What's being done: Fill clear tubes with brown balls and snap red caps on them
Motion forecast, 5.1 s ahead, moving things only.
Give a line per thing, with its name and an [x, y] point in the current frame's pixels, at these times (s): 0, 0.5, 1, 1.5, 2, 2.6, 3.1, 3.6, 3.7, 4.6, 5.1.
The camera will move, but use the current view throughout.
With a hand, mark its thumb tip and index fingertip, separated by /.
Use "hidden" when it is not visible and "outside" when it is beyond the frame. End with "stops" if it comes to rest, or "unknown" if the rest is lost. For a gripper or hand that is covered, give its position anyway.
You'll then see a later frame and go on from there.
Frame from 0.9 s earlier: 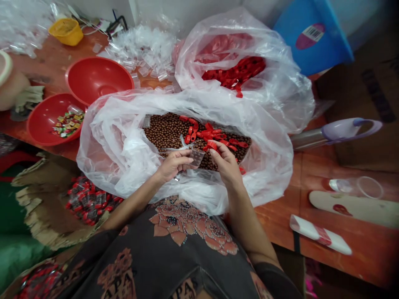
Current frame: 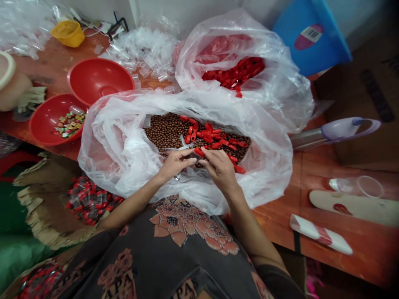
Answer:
clear plastic tube: [193, 158] [193, 166] [193, 167] [191, 169] [178, 174] stops
red cap: [199, 152] [195, 158] [195, 158] [192, 160] [178, 165] stops
clear plastic tube: hidden hidden hidden hidden hidden hidden hidden [149, 122] [154, 125] [169, 134] [183, 129]
red cap: hidden hidden hidden hidden hidden hidden [236, 139] [212, 166] [212, 167] [220, 162] [220, 169]
left hand: [199, 160]/[202, 150] [195, 151]/[204, 151] [193, 149]/[207, 154] [192, 151]/[202, 162] [151, 126]/[156, 124] [157, 132]/[165, 128] [147, 130]/[154, 125] [149, 129]/[151, 124] [152, 132]/[153, 126] [168, 137]/[167, 134] [189, 128]/[185, 129]
right hand: [199, 161]/[198, 147] [187, 174]/[191, 154] [204, 157]/[203, 150] [185, 176]/[189, 155] [179, 186]/[180, 165] [189, 140]/[183, 140] [227, 140]/[227, 137] [208, 166]/[207, 157] [207, 167]/[206, 156] [217, 166]/[217, 153] [216, 168]/[216, 167]

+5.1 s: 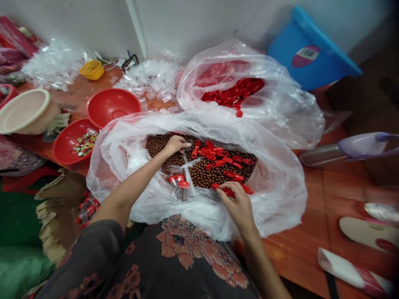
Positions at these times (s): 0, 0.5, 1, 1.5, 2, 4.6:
clear plastic tube: [186, 146] [186, 146] [180, 163] [187, 174] [191, 178] [187, 196]
red cap: [223, 189] [219, 182] [212, 173] [195, 171] [198, 174] [190, 189]
left hand: [192, 146]/[188, 146] [190, 149]/[187, 144] [181, 169]/[183, 161] [189, 184]/[193, 172] [193, 181]/[194, 175] [162, 144]/[158, 141]
right hand: [219, 188]/[219, 187] [220, 187]/[216, 174] [208, 176]/[208, 166] [197, 177]/[192, 167] [189, 190]/[194, 168] [191, 193]/[191, 175]

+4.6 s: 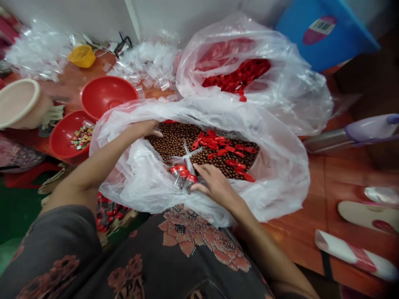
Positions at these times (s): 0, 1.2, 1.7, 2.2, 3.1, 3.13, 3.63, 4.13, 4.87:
clear plastic tube: hidden [191, 132] [192, 147] [187, 155] [192, 166] [192, 166] [192, 169] [191, 171] [191, 179]
red cap: hidden [216, 165] [222, 165] [207, 153] [200, 161] [200, 161] [198, 162] [197, 166] [192, 172]
left hand: [162, 135]/[157, 131] [195, 139]/[197, 130] [192, 150]/[194, 143] [187, 163]/[189, 151] [196, 172]/[199, 161] [196, 173]/[199, 162] [197, 174]/[200, 165] [196, 175]/[199, 162] [188, 160]/[202, 161]
right hand: [193, 182]/[192, 165] [212, 169]/[213, 161] [215, 167]/[214, 157] [210, 159]/[205, 146] [201, 169]/[196, 156] [202, 169]/[197, 157] [192, 179]/[197, 157] [202, 172]/[194, 161] [190, 183]/[189, 167]

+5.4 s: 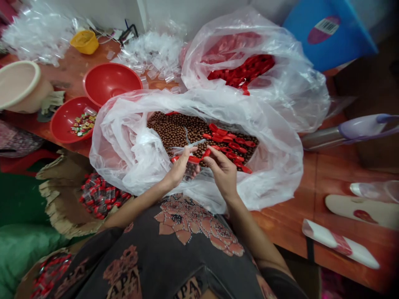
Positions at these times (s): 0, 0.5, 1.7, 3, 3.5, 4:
red cap: [195, 159] [191, 165] [190, 167] hidden hidden hidden
empty red bowl: [113, 85] [113, 85] [113, 85] [113, 85] [112, 93] hidden
right hand: [205, 159]/[205, 148] [184, 180]/[187, 158] [188, 179]/[189, 154] [119, 144]/[109, 130] [175, 89]/[174, 83] [174, 95]/[177, 83]

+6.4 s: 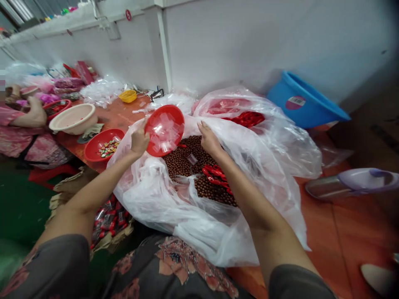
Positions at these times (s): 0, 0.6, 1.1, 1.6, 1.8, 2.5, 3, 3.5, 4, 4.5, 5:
empty red bowl: [164, 130] [162, 129] [153, 123] [145, 117] stops
bunch of empty clear tubes: [165, 134] [179, 153] [175, 153] stops
clear plastic tube: hidden hidden [197, 168] [210, 185] [206, 190] [212, 216] [210, 215] [212, 200] [220, 210] [202, 191] [197, 184]
large plastic bag of brown balls: [209, 184] [209, 184] [209, 184] [209, 184] [209, 184] [188, 176] [180, 178] [180, 174] [184, 168] stops
left hand: [147, 135]/[148, 119] [143, 143]/[146, 130] unknown
right hand: [201, 137]/[195, 125] [189, 165]/[186, 160] [196, 170]/[196, 161] [209, 189]/[210, 180] [203, 191]/[203, 185] [208, 217]/[207, 211] [207, 217]/[206, 212] [213, 203]/[212, 193] [220, 213]/[219, 211] [203, 194]/[206, 189] [217, 186]/[214, 183]

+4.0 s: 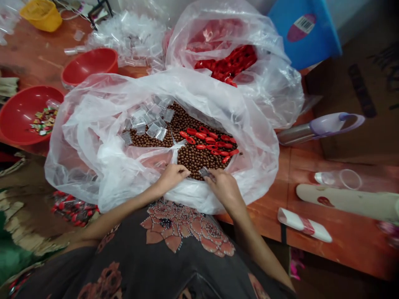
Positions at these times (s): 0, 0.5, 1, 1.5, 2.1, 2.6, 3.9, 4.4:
clear plastic tube: [204, 173] [186, 158] [181, 154] [175, 155] [173, 156] [177, 160] [179, 158] [180, 163]
red cap: hidden hidden [189, 138] [185, 135] [171, 135] [179, 149] [183, 153] [181, 156]
left hand: [190, 172]/[189, 177] [185, 161]/[184, 156] [181, 158]/[182, 154] [178, 158]/[177, 153] [177, 155]/[176, 151] [181, 159]/[185, 152] [183, 162]/[187, 156] [183, 165]/[186, 160]
right hand: [205, 176]/[204, 174] [187, 162]/[190, 156] [202, 152]/[198, 149] [188, 141]/[190, 135] [177, 135]/[174, 133] [189, 155]/[182, 149] [190, 163]/[186, 156] [184, 171]/[182, 156]

